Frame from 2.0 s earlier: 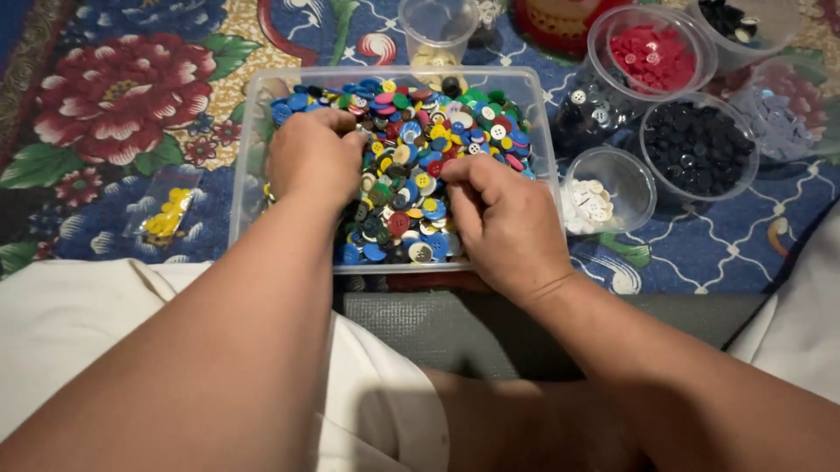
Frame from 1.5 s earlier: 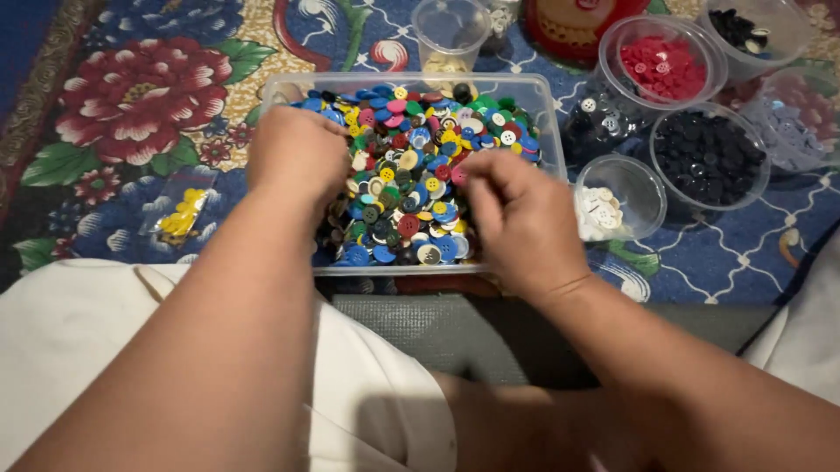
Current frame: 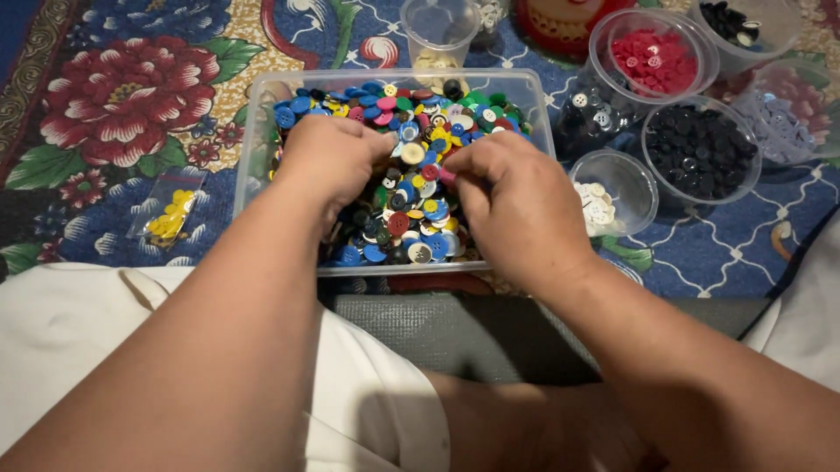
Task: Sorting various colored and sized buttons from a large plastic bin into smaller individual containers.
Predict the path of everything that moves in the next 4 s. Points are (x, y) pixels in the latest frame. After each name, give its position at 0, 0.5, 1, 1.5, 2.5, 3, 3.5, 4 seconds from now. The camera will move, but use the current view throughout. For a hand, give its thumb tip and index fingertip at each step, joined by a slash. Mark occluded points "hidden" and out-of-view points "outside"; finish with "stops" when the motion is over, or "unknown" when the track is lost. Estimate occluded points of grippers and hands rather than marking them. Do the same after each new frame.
small dark button: hidden (443, 136) (543, 84) (647, 29) hidden hidden hidden hidden
left hand: (389, 144)/(388, 151) (426, 143)/(436, 155) (434, 137)/(439, 152) (325, 153)/(329, 155) (384, 161)/(388, 158) (374, 165)/(375, 168) (387, 141)/(391, 139) (376, 177)/(373, 189)
right hand: (463, 180)/(456, 178) (452, 158)/(446, 154) (474, 136)/(461, 117) (660, 23)/(660, 23) (492, 127)/(485, 132) (626, 41)/(620, 31) (512, 115)/(508, 113) (653, 41)/(646, 31)

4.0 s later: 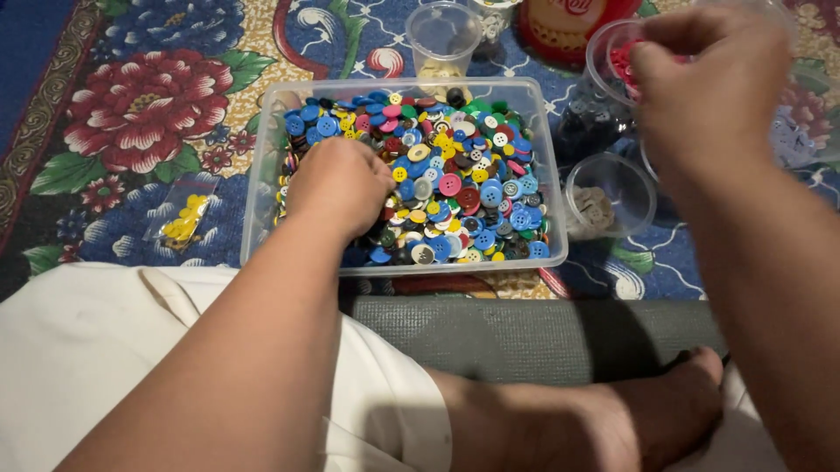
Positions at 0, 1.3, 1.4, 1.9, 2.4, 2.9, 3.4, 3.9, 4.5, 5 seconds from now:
left hand: (380, 179)/(377, 191) (381, 177)/(388, 180) (400, 187)/(381, 197) (377, 167)/(381, 164) (385, 174)/(388, 149) (415, 183)/(418, 157) (378, 153)/(391, 131) (448, 203)/(444, 184) (413, 169)/(405, 174) (447, 158)/(459, 159)
right hand: (649, 45)/(643, 35) (665, 45)/(665, 47) (662, 43)/(658, 45) (478, 201)/(473, 165) (420, 213)/(376, 171) (494, 194)/(510, 140) (391, 205)/(367, 143) (495, 167)/(481, 147) (485, 173)/(485, 170) (472, 150)/(468, 150)

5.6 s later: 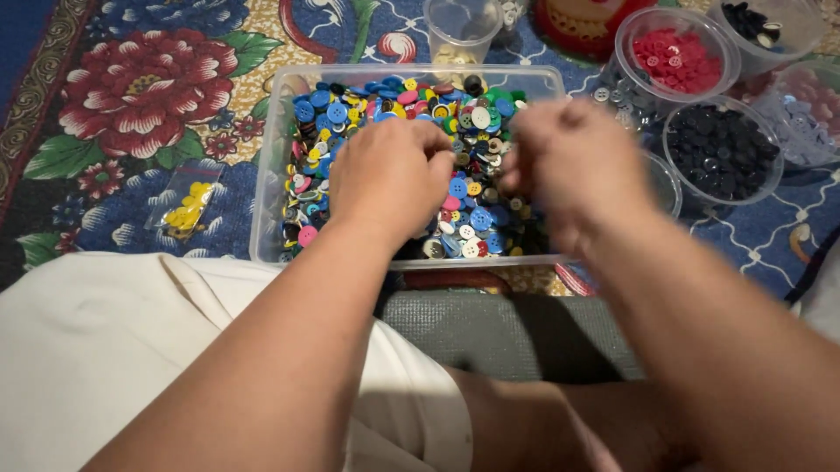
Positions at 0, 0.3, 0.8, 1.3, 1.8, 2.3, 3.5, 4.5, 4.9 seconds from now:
small dark shiny button: (606, 69) (683, 22) hidden hidden hidden hidden hidden hidden hidden
left hand: (439, 159)/(445, 160) (480, 145)/(473, 149) (489, 98)/(477, 104) (514, 104)/(504, 104) (397, 146)/(390, 117) (407, 124)/(402, 117) (525, 168)/(526, 179) (464, 161)/(470, 166) (476, 150)/(486, 156)
right hand: (525, 124)/(518, 127) (699, 20)/(697, 20) (670, 28)/(670, 16) (531, 110)/(519, 118) (595, 68)/(577, 73) (685, 35)/(660, 45) (469, 264)/(480, 271) (478, 177)/(484, 164) (500, 161)/(501, 159)

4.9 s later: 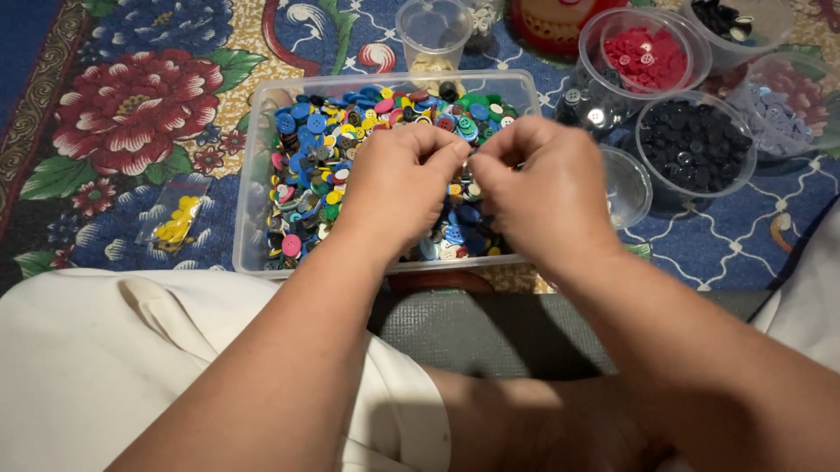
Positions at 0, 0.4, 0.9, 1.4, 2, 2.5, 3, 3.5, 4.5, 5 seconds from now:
small dark button: (470, 155) (646, 55) hidden hidden hidden hidden hidden hidden hidden hidden
left hand: (457, 153)/(467, 159) (482, 237)/(492, 227) (408, 150)/(409, 154) (486, 180)/(488, 174) (443, 143)/(448, 127) (445, 165)/(463, 140) (513, 176)/(510, 171) (513, 181)/(507, 178) (447, 161)/(453, 178) (402, 139)/(403, 151)
right hand: (481, 163)/(482, 161) (650, 57)/(658, 48) (540, 134)/(524, 122) (467, 237)/(486, 253) (479, 194)/(474, 185) (493, 168)/(488, 185) (468, 239)/(488, 254) (475, 233)/(487, 252) (475, 169)/(464, 169) (481, 175)/(466, 159)

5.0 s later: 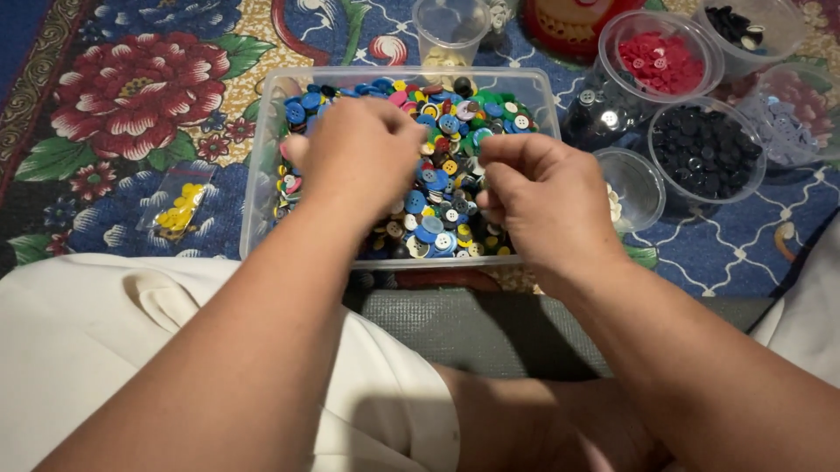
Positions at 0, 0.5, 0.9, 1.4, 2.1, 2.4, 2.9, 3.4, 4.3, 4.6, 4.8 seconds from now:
left hand: (411, 131)/(411, 144) (427, 224)/(406, 148) (377, 153)/(374, 127) (344, 173)/(351, 156) (346, 213)/(356, 203) (376, 160)/(387, 152) (387, 164)/(400, 164) (360, 183)/(349, 191) (343, 174)/(335, 180) (353, 166)/(353, 175) (391, 176)/(390, 183)
right hand: (491, 171)/(476, 154) (477, 240)/(468, 227) (473, 239)/(464, 223) (388, 274)/(389, 218) (421, 245)/(454, 213) (420, 219)/(443, 199) (395, 267)/(411, 221) (432, 207)/(437, 170) (436, 230)/(421, 211) (451, 209)/(456, 193) (454, 203)/(450, 196)

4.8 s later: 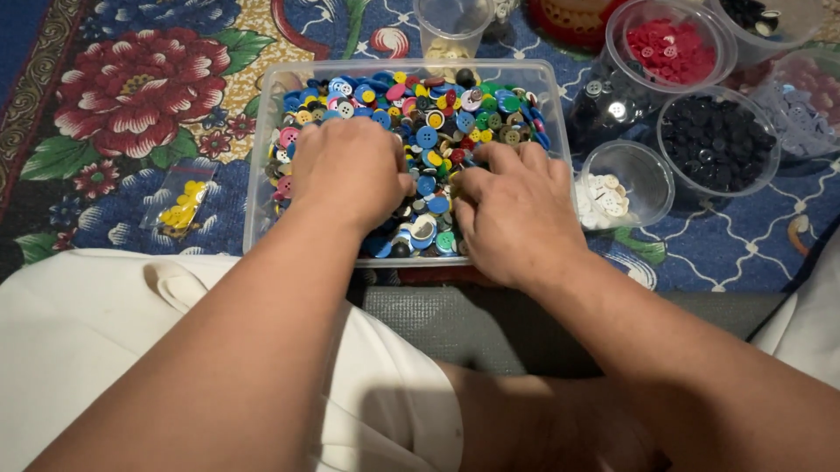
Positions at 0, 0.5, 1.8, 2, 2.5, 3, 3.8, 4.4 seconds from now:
left hand: (397, 173)/(396, 180) (383, 172)/(391, 175) (423, 163)/(432, 171) (429, 161)/(439, 168) (356, 135)/(354, 127) (414, 103)/(420, 96) (429, 158)/(424, 176) (314, 178)/(321, 173)
right hand: (461, 201)/(457, 193) (424, 225)/(443, 184) (436, 183)/(440, 159) (464, 169)/(457, 155) (662, 63)/(660, 31) (479, 191)/(471, 174) (488, 164)/(477, 152) (613, 68)/(609, 49)

